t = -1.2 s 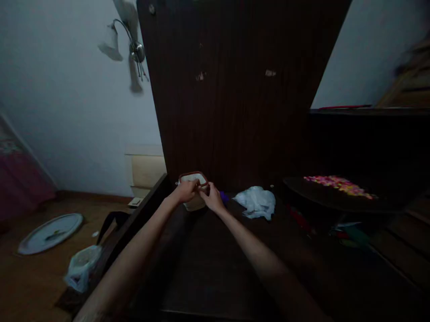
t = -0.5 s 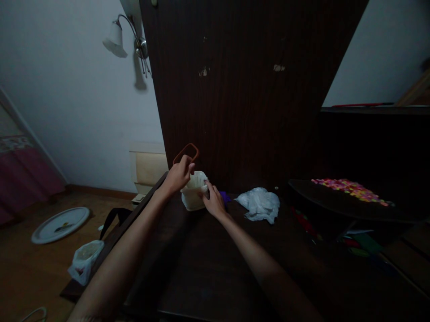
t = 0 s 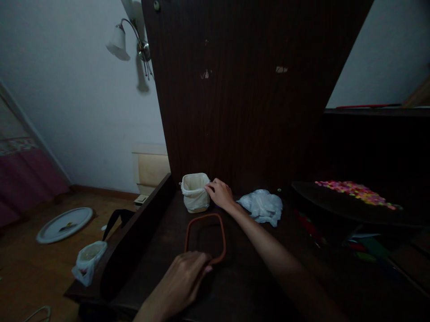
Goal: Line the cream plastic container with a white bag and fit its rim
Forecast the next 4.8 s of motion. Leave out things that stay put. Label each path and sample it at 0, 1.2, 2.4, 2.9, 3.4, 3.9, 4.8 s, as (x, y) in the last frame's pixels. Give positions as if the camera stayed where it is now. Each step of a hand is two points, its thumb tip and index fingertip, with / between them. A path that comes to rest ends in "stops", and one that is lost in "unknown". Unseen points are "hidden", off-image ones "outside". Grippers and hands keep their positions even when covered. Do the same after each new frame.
cream plastic container: (196, 195) (197, 204) (196, 203) (195, 194) (201, 185) (244, 200) (257, 232)
red-brown container rim: (205, 238) (214, 251) stops
small crumpled white bag: (196, 188) (195, 183) (176, 185) (166, 184) (175, 206) (186, 198) (185, 197)
left hand: (207, 268)/(209, 271) (198, 187)/(191, 175) (193, 192)/(183, 176) (151, 184)/(156, 179) (181, 210)/(177, 210) (191, 198)/(188, 193) (204, 203)/(201, 197)
right hand: (205, 188)/(205, 190) (196, 170)/(195, 172) (201, 189)/(194, 188) (197, 196)/(198, 181) (206, 189)/(209, 188) (255, 205)/(261, 207) (271, 244)/(277, 246)

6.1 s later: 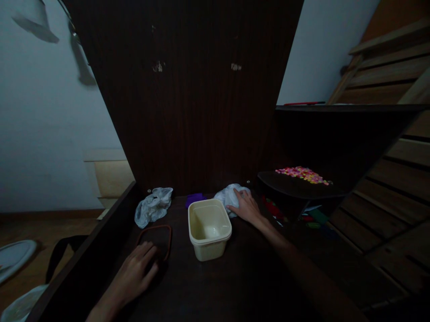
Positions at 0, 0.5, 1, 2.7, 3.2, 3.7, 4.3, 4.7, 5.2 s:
cream plastic container: (209, 230) (209, 230) (211, 229) (207, 240) (210, 235) (213, 239) stops
white plastic liner bag: (231, 198) (238, 204) (244, 208) (214, 214) (209, 202) (205, 191) (210, 213) stops
left hand: (155, 261)/(158, 254) (191, 233)/(196, 226) (205, 240)/(206, 225) (199, 223)/(199, 201) (211, 214)/(211, 201) (215, 205)/(212, 197) (212, 200)/(210, 195) (212, 203)/(213, 197) (210, 202)/(212, 202)
right hand: (231, 204)/(233, 192) (248, 188)/(244, 191) (246, 206)/(248, 201) (219, 198)/(209, 190) unknown

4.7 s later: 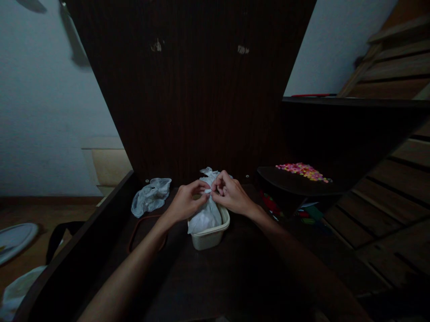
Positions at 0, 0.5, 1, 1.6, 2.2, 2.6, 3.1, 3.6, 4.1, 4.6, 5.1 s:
left hand: (209, 195)/(211, 190) (207, 195)/(209, 195) (202, 193)/(206, 195) (203, 195)/(206, 198) (207, 193)/(209, 193) (208, 192)/(211, 188) (211, 190)/(213, 191) (211, 191)/(215, 192) (211, 193)/(214, 189) (210, 193)/(211, 193) (209, 190)/(208, 192)
right hand: (213, 195)/(216, 189) (212, 196)/(220, 191) (212, 196)/(215, 190) (214, 198)/(222, 188) (212, 192)/(219, 183) (214, 192)/(222, 185) (215, 192)/(219, 185) (216, 192)/(221, 187) (215, 187)/(225, 182) (216, 188)/(224, 183) (211, 193)/(221, 186)

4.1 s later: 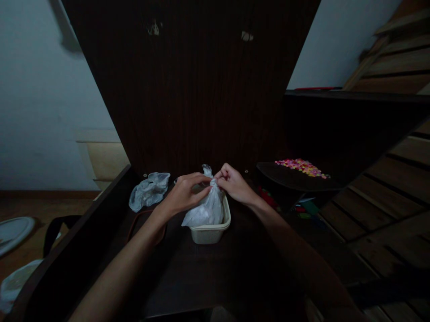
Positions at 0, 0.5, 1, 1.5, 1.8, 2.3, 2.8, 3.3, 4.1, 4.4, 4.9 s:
left hand: (211, 188)/(214, 183) (210, 188)/(211, 188) (209, 185)/(207, 187) (209, 188)/(215, 183) (208, 183)/(206, 184) (206, 179)/(205, 187) stops
right hand: (215, 182)/(225, 177) (216, 183)/(224, 178) (210, 188)/(221, 180) (213, 187)/(220, 178) (212, 184)/(216, 180) (212, 186)/(210, 186) (213, 187)/(216, 187) (214, 187)/(217, 185) (213, 188)/(217, 184) (214, 193)/(216, 191) (212, 188)/(213, 189)

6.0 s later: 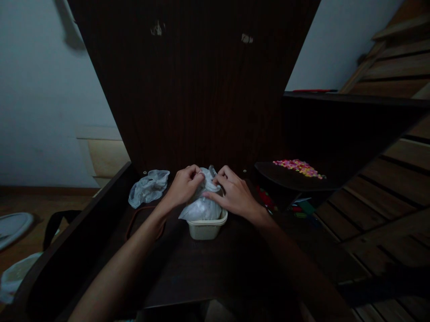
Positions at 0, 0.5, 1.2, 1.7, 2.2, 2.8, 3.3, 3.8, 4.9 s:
white plastic liner bag: (204, 200) (205, 200) (205, 201) (214, 187) (215, 165) (204, 178) (208, 169) (202, 171) (197, 198)
left hand: (202, 174)/(201, 180) (203, 180)/(200, 182) (203, 182)/(205, 177) (199, 180)/(204, 180) (214, 186)/(211, 181) (199, 157)/(186, 166) (202, 176)/(195, 165) (179, 153)/(179, 153) (197, 180)/(189, 167)
right hand: (205, 193)/(214, 188) (217, 189)/(224, 195) (213, 185)/(214, 191) (235, 175)/(238, 178) unknown

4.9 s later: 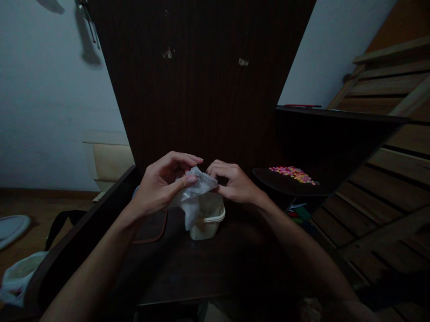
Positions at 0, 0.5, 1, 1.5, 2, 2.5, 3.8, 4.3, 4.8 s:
cream plastic container: (206, 222) (206, 222) (206, 222) (206, 222) (206, 222) (206, 222) (205, 215) (204, 213) (204, 211)
white plastic liner bag: (200, 195) (222, 238) (213, 229) (208, 206) (210, 211) (205, 215) (207, 226) stops
left hand: (200, 178)/(193, 168) (203, 213)/(201, 201) (183, 198)/(184, 195) (171, 201)/(175, 199) (193, 196)/(192, 188) (181, 198)/(183, 197) (202, 211)/(200, 194) (204, 216)/(198, 189) (202, 227)/(208, 218)
right hand: (208, 186)/(215, 190) (223, 221)/(233, 218) (233, 209)/(239, 207) (232, 198)/(229, 187) (222, 180)/(222, 184) (221, 191)/(221, 195) (204, 216)/(206, 216) (211, 216)/(196, 211) (218, 230)/(206, 220)

